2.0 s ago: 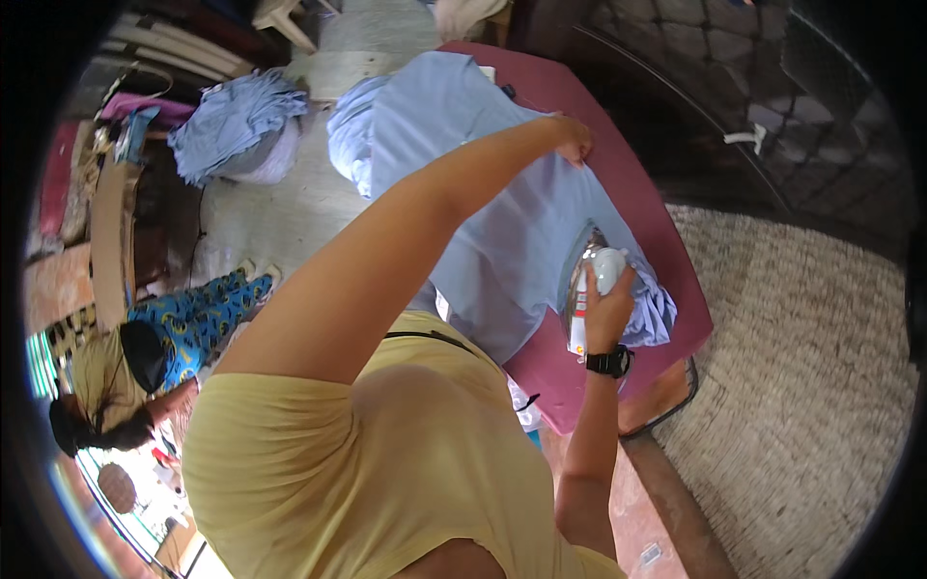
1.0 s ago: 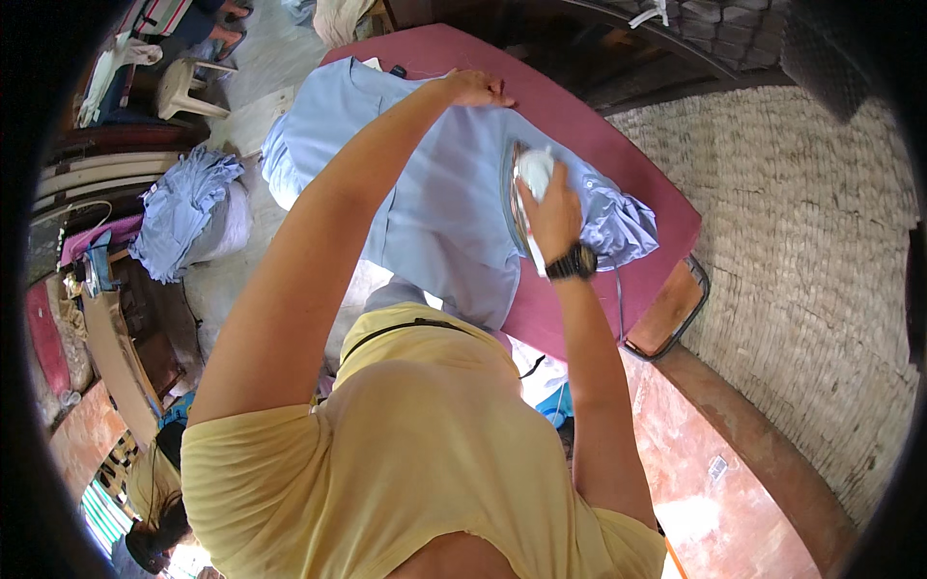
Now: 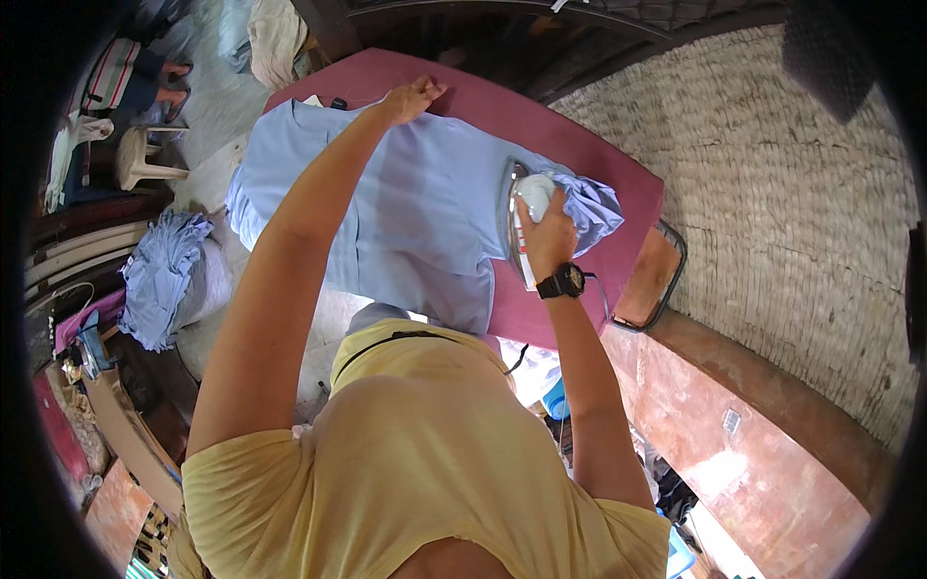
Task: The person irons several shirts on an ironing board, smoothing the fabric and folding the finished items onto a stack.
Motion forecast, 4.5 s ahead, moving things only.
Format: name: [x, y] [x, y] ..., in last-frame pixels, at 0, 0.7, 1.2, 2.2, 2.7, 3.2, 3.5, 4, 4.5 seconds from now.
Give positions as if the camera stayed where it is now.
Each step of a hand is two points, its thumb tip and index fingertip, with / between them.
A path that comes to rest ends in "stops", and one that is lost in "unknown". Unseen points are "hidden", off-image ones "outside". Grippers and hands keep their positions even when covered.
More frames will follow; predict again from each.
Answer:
white clothes iron: [529, 220] [483, 147] [540, 246] [502, 202] [505, 159] [483, 167] [583, 302] [646, 291] [646, 297]
light blue button shirt: [413, 203] [413, 203] [413, 203] [413, 203] [413, 203] [413, 203] [424, 209] [421, 225] [389, 250]
left hand: [423, 99]/[442, 87] [420, 96]/[437, 82] [418, 91]/[427, 85] [427, 99]/[442, 87] [424, 100]/[439, 92] [415, 98]/[425, 84] [433, 110]/[426, 99] [444, 139]/[441, 137] [379, 148]/[384, 153]
right hand: [517, 195]/[552, 190] [467, 123]/[501, 114] [528, 257]/[546, 230] [488, 189]/[521, 167] [494, 132]/[530, 128] [464, 171]/[493, 151] [576, 290]/[601, 271] [663, 263]/[685, 272] [669, 261]/[692, 272]

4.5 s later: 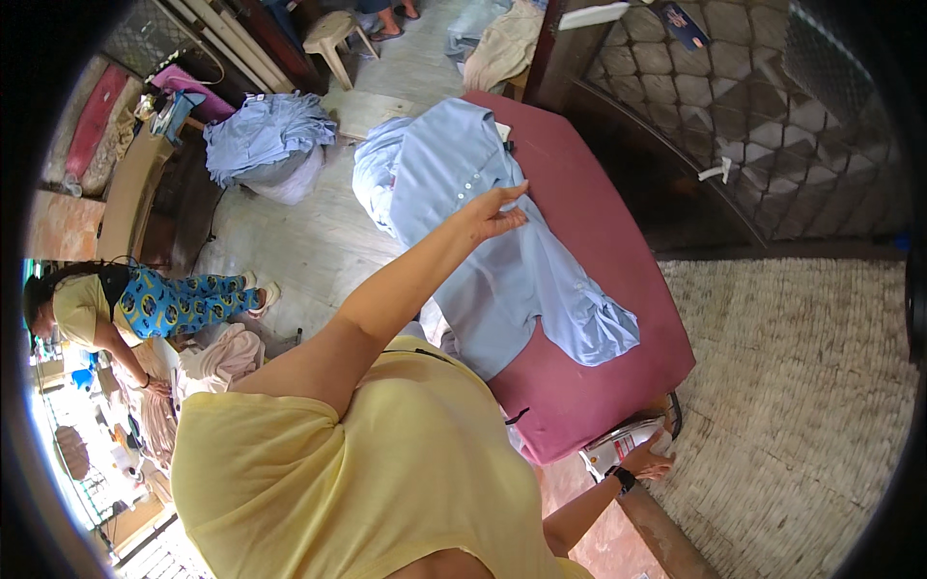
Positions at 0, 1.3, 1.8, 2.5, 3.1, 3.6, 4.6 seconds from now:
light blue button shirt: [478, 253] [159, 191] [203, 159] [439, 160] [524, 256] [529, 267] [544, 245]
right hand: [662, 428]/[674, 449] [290, 198]/[297, 192] [448, 183]/[452, 179] [740, 274]/[750, 238] [650, 359]/[664, 356] [643, 341]/[646, 347] [554, 320]/[578, 315]

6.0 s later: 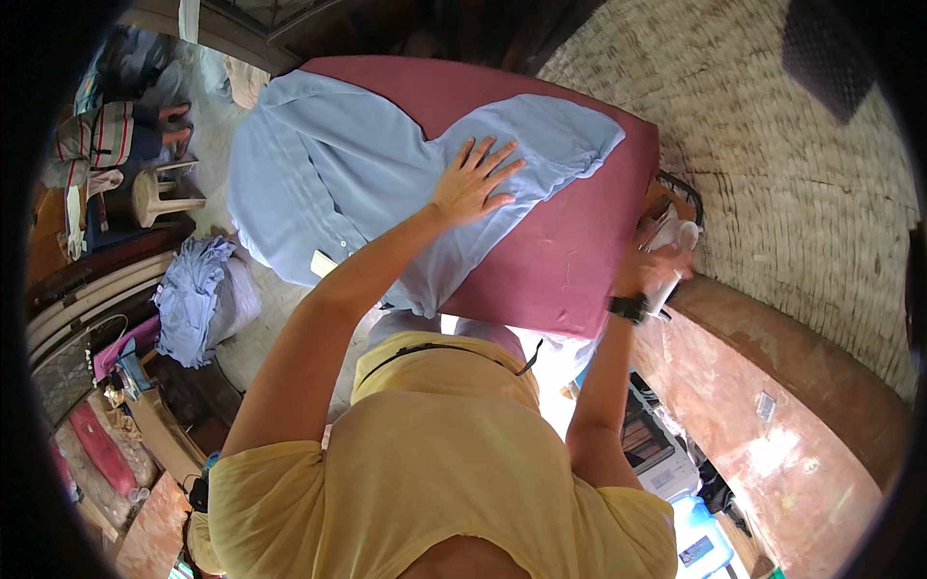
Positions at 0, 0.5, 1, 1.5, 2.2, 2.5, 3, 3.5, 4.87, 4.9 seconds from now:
white clothes iron: [666, 258] [656, 273] [503, 210] [493, 159] [471, 177] [467, 169] [479, 226] [497, 149] [471, 204] [471, 166]
light blue button shirt: [380, 181] [380, 181] [401, 200] [388, 196] [351, 209] stops
left hand: [513, 197]/[522, 161] [516, 173]/[522, 150] [523, 99]/[523, 93] [439, 143]/[432, 132] [435, 107]/[442, 101] [435, 93]/[439, 90] [432, 98]/[444, 87] [433, 93]/[438, 86] [434, 107]/[445, 84] [434, 107]/[446, 83]
right hand: [644, 225]/[666, 238] [673, 245]/[660, 255] [497, 180]/[509, 198] [488, 124]/[503, 138] [463, 143]/[481, 150] [459, 132]/[477, 141] [475, 200]/[486, 198] [505, 104]/[513, 121] [471, 166]/[489, 170] [469, 136]/[489, 148]

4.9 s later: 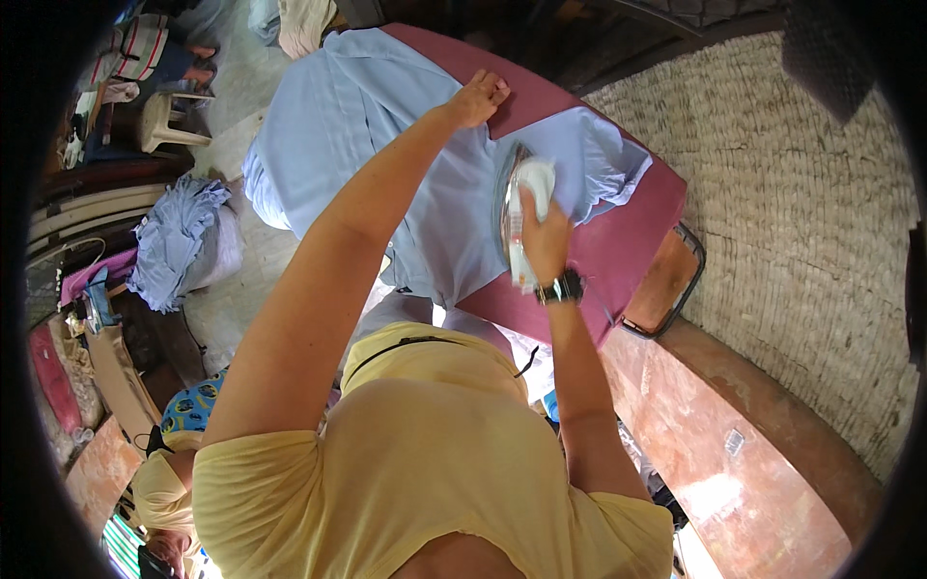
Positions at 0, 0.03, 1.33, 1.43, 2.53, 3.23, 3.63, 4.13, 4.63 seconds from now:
white clothes iron: [526, 214] [534, 180] [656, 316] [656, 316] [656, 316] hidden hidden hidden hidden
light blue button shirt: [427, 188] [427, 188] [410, 200] [399, 204] [255, 152] [140, 343] [260, 527] outside outside
left hand: [488, 109]/[504, 90] [487, 108]/[505, 89] [479, 97]/[473, 88] [479, 87]/[468, 78] outside unknown
right hand: [528, 178]/[537, 185] [533, 149]/[542, 164] [684, 262]/[708, 277] [618, 250]/[625, 242] [307, 236]/[318, 217] [282, 195]/[290, 191] [268, 328]/[267, 335] [240, 548]/[242, 542] outside

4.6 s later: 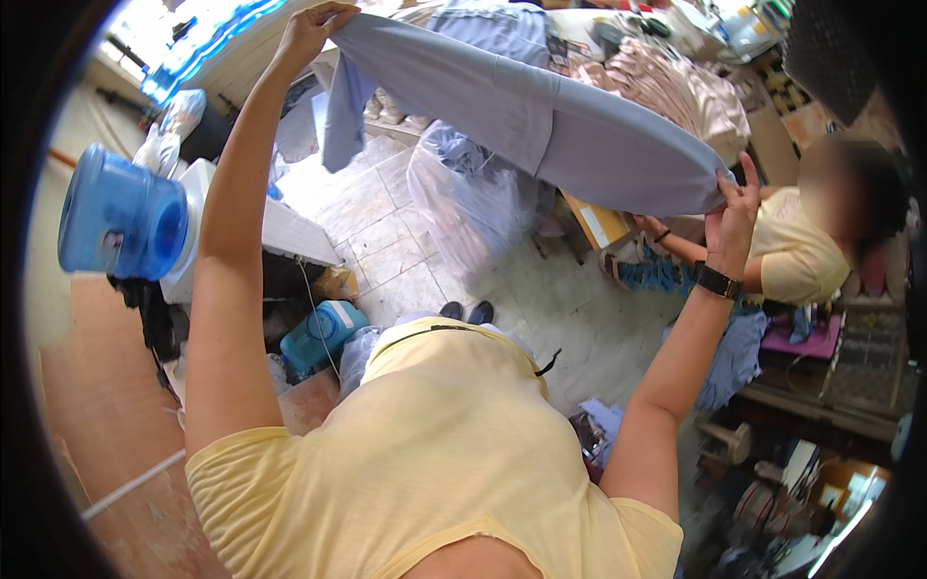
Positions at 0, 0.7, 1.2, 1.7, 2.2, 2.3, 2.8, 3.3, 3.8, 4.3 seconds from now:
light blue button shirt: [529, 116] [419, 27] [368, 6] [368, 20] outside outside [472, 23] stops
left hand: [340, 22]/[347, 11] outside outside outside outside outside [446, 14]/[445, 12] [441, 100]/[438, 97] [434, 103]/[439, 100] [437, 94]/[435, 88]
right hand: [722, 173]/[731, 153] outside [546, 76]/[557, 75] [501, 65]/[505, 65] outside [497, 1]/outside [425, 97]/[428, 95] [440, 82]/[433, 77] [443, 80]/[449, 88] [442, 81]/[442, 82]

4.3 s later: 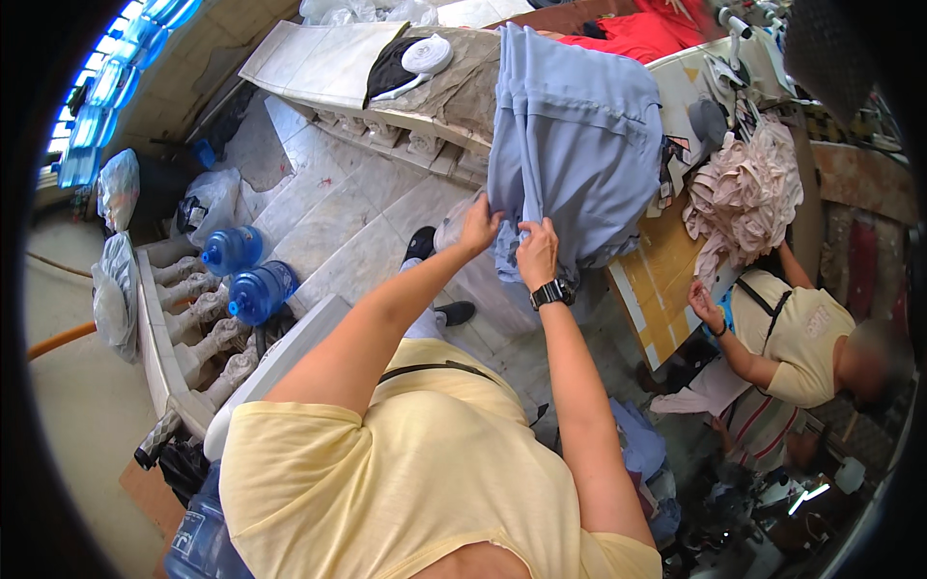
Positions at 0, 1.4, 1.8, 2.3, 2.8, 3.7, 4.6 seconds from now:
left hand: [500, 211]/[495, 198] [509, 189]/[498, 177] [503, 191]/[489, 184] [511, 222]/[506, 215] [489, 196]/[484, 189] [510, 243]/[504, 240] [513, 187]/[502, 182]
right hand: [527, 233]/[523, 229] [558, 228]/[559, 229] [559, 237]/[547, 227] [549, 240]/[544, 237] [542, 227]/[550, 235] [530, 242]/[530, 236] [556, 240]/[542, 226]

